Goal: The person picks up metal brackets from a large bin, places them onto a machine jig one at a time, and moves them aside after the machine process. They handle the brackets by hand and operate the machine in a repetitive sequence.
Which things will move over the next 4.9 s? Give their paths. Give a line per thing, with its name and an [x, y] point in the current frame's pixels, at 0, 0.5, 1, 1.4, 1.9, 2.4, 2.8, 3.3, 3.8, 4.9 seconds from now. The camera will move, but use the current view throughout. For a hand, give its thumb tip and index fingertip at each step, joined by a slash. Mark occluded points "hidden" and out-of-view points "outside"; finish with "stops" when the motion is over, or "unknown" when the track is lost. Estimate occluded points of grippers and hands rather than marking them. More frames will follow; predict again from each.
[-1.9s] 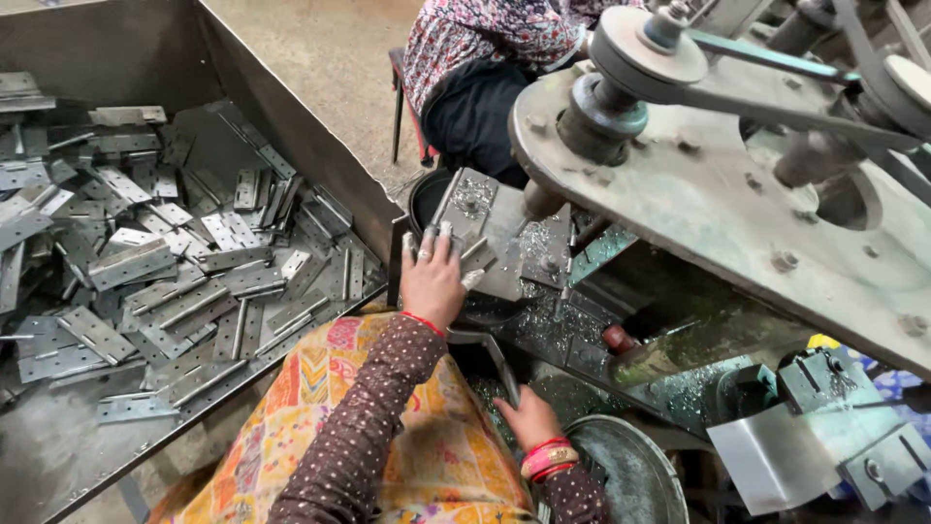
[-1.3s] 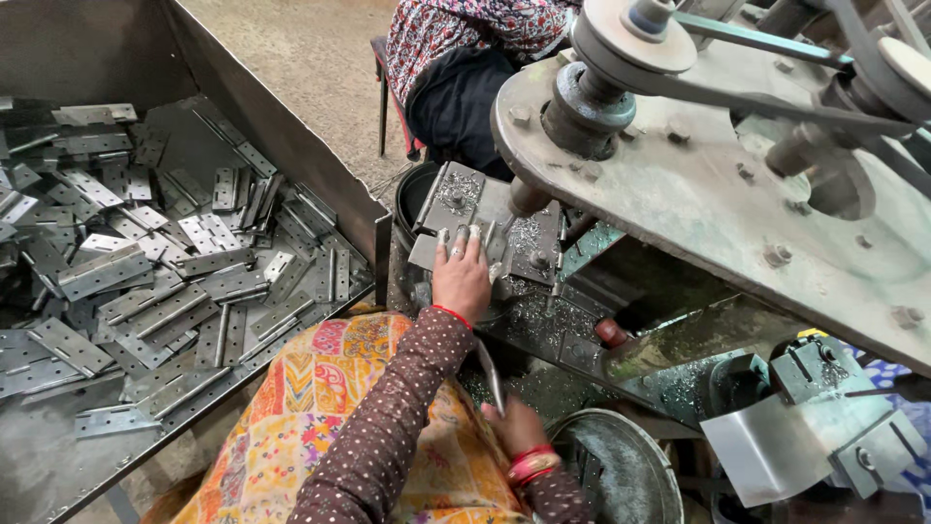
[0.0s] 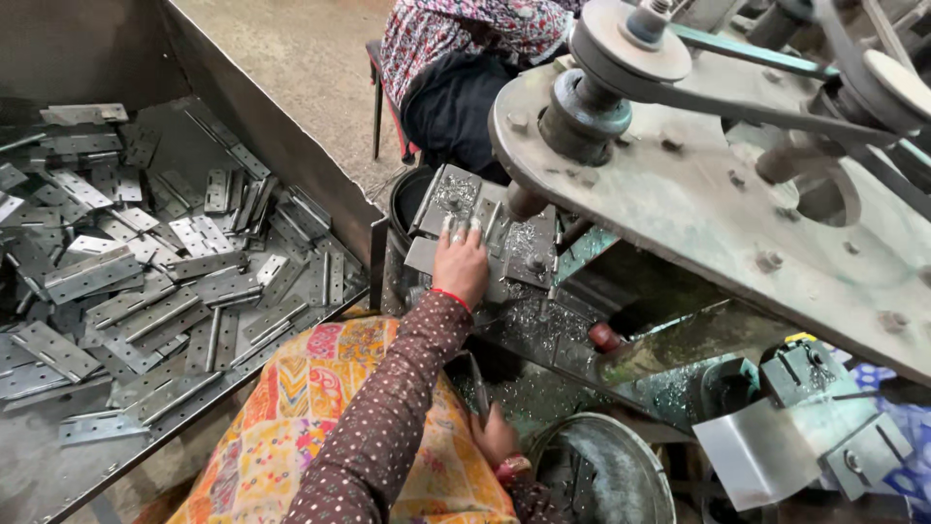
bent metal machine lever: [479, 386] [477, 385] [484, 370] [487, 369] [486, 372] [482, 381] [482, 382] [483, 380] [486, 374] [502, 369]
steel hinge bracket: [489, 226] [488, 215] [479, 273] [482, 261] [473, 275] [486, 242] [489, 236] [486, 225] [486, 213] hidden
left hand: [480, 258]/[478, 246] [479, 251]/[478, 238] [473, 314]/[473, 294] [499, 279]/[498, 273] [478, 295]/[468, 259] [478, 271]/[476, 252] [484, 259]/[480, 247] [480, 254]/[479, 245] [481, 256]/[480, 248] [190, 320]/[171, 305]
right hand: [471, 411]/[488, 408] [470, 412]/[488, 410] [477, 407]/[498, 409] [482, 401]/[502, 404] [476, 404]/[502, 405] [476, 407]/[492, 403] [475, 413]/[492, 412] [478, 413]/[494, 412] [481, 412]/[504, 418] [502, 415]/[522, 423]

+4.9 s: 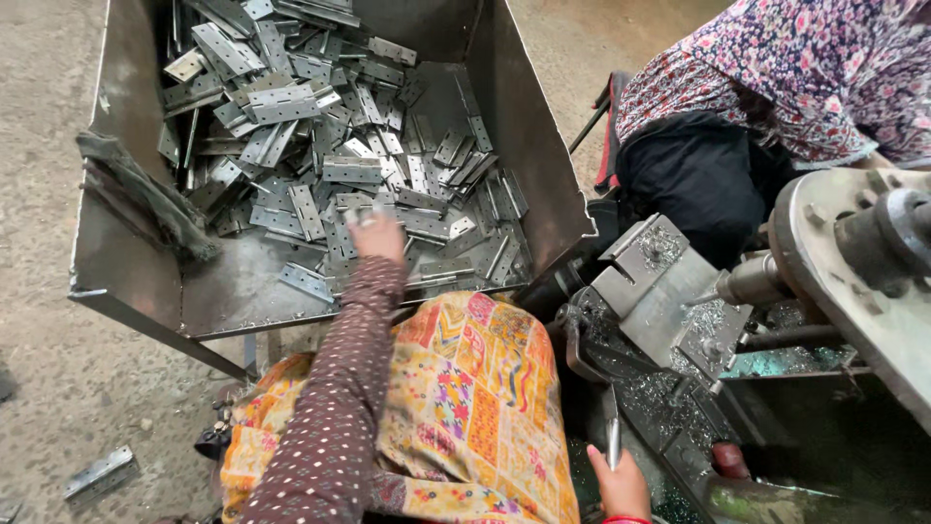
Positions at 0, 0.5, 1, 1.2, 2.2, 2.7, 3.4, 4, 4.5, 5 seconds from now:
bent metal machine lever: [610, 408] [612, 406] [608, 404] [596, 403] [585, 408] [576, 412] [578, 406] [590, 404] [588, 406] [598, 403]
steel hinge bracket: hidden hidden [399, 238] [524, 241] [693, 294] [692, 297] [700, 287] [708, 276] [716, 269] [719, 333]
left hand: [400, 225]/[392, 207] [376, 244]/[372, 230] [402, 251]/[382, 227] [515, 262]/[500, 224] [659, 311]/[660, 288] [646, 313]/[648, 301] [650, 306]/[653, 291] [653, 305]/[654, 297] [663, 295]/[663, 293] [672, 340]/[681, 330]
right hand: [591, 447]/[603, 466] [593, 442]/[607, 460] [590, 438]/[605, 452] [577, 432]/[595, 444] [569, 432]/[583, 443] [560, 432]/[575, 436] [560, 436]/[579, 445] [571, 436]/[586, 450] [570, 433]/[586, 446] [579, 427]/[595, 441]

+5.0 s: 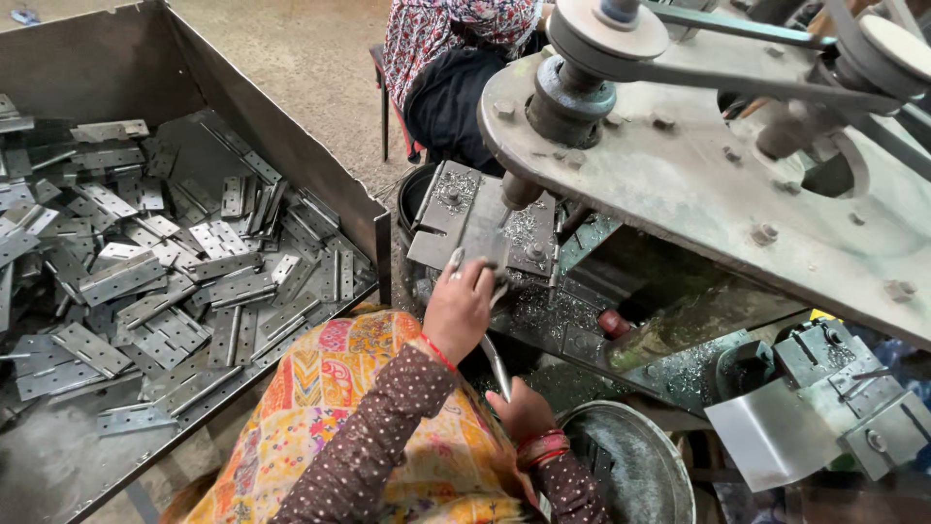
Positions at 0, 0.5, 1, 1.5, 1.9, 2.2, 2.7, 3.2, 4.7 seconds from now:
bent metal machine lever: [495, 362] [496, 363] [488, 375] [497, 366] [495, 366] [491, 383] [487, 379] [513, 362] [501, 363]
steel hinge bracket: [484, 277] [456, 257] [484, 237] [492, 232] [491, 224] [495, 223] [493, 209] [490, 196] hidden
left hand: [490, 288]/[492, 275] [472, 283]/[462, 247] [480, 255]/[477, 232] [487, 255]/[484, 244] [481, 253]/[481, 243] [483, 254]/[483, 241] [488, 249]/[487, 240] [473, 239]/[466, 221] [451, 277]/[450, 253]
right hand: [489, 394]/[509, 395] [487, 396]/[511, 395] [481, 402]/[497, 399] [494, 402]/[514, 402] [491, 403]/[511, 405] [484, 410]/[502, 408] [480, 404]/[499, 401] [510, 401]/[535, 402] [499, 397]/[520, 395]

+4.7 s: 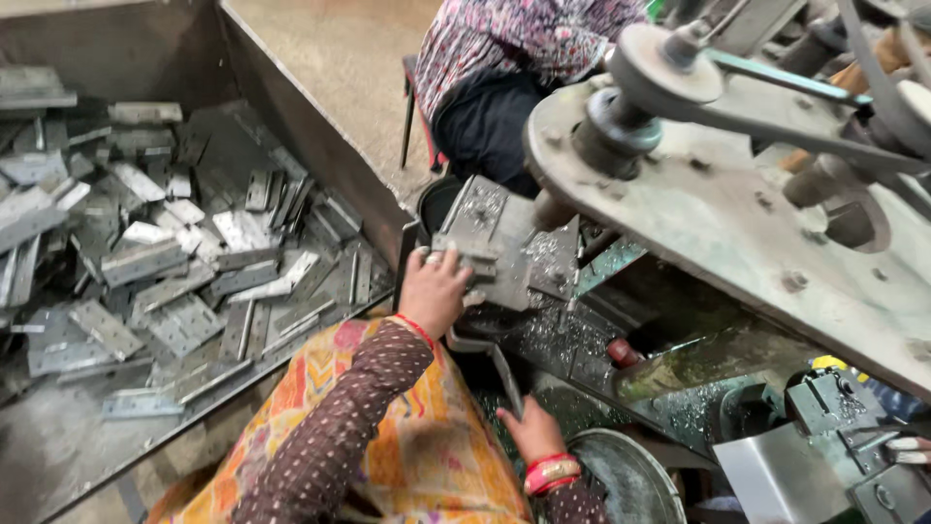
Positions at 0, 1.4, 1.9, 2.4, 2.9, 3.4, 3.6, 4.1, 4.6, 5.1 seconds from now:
steel hinge bracket: [465, 263] [505, 251] [507, 254] [511, 242] [511, 240] [512, 233] [513, 227] [516, 217] [516, 298] [482, 250]
left hand: [467, 284]/[469, 260] [498, 273]/[494, 259] [498, 275]/[497, 260] [503, 259]/[501, 248] [501, 263]/[500, 252] [503, 254]/[502, 247] [500, 257]/[501, 251] [505, 250]/[506, 241] [512, 311]/[513, 302] [506, 290]/[496, 254]

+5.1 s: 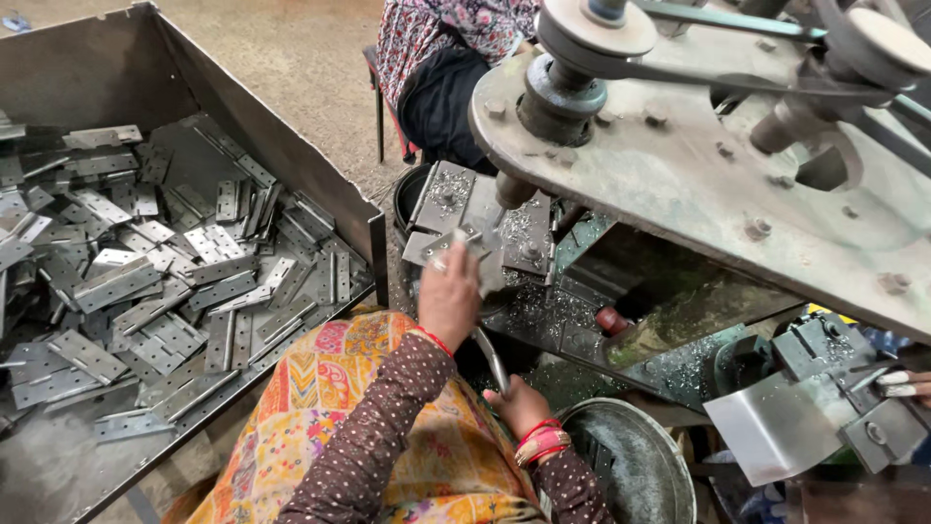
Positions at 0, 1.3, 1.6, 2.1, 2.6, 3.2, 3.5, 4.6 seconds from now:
bent metal machine lever: [492, 358] [484, 379] [493, 370] [488, 371] [490, 369] [497, 364] [499, 359] [490, 371]
steel hinge bracket: [451, 246] [476, 247] [482, 239] [480, 229] [483, 215] stops
steel hinge bracket: [228, 342] [228, 342] [228, 342] [228, 342] [228, 342] hidden hidden [441, 265]
left hand: [479, 284]/[465, 249] [471, 270]/[468, 261] [475, 264]/[472, 254] [471, 262]/[469, 254] [471, 258]/[471, 249] [430, 273]/[424, 267] [248, 333]/[213, 318] [460, 297]/[446, 265]

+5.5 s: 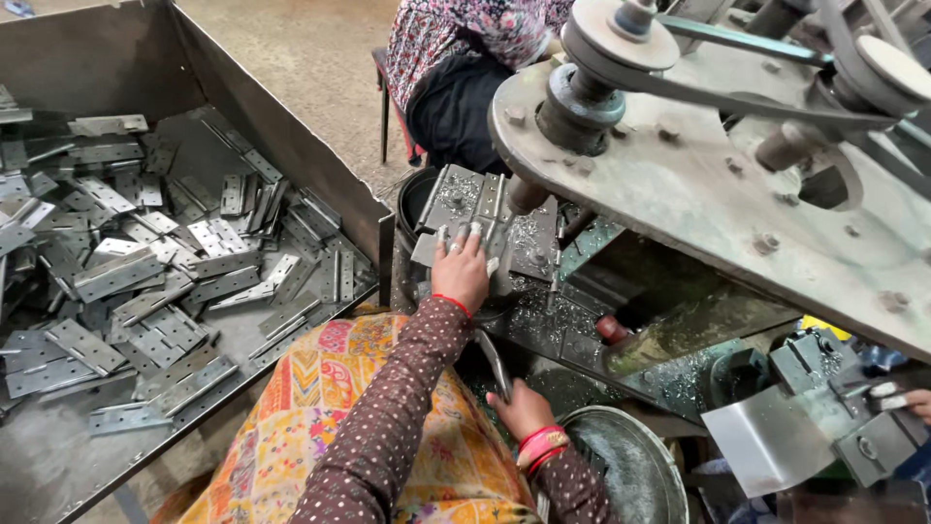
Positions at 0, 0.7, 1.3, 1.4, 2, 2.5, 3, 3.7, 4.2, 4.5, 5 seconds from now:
bent metal machine lever: [493, 361] [494, 370] [489, 378] [487, 378] [491, 379] [496, 364] [494, 361] [489, 379] stops
steel hinge bracket: [483, 245] [496, 234] [494, 220] [494, 222] [498, 210] [491, 289] [480, 255] [487, 245] [493, 234] [493, 232] [494, 220]
left hand: [480, 261]/[479, 248] [486, 257]/[484, 250] [485, 244]/[485, 236] [482, 251]/[483, 245] [487, 242]/[488, 241] [483, 312]/[483, 298] [483, 279]/[486, 259] [482, 263]/[477, 239] stops

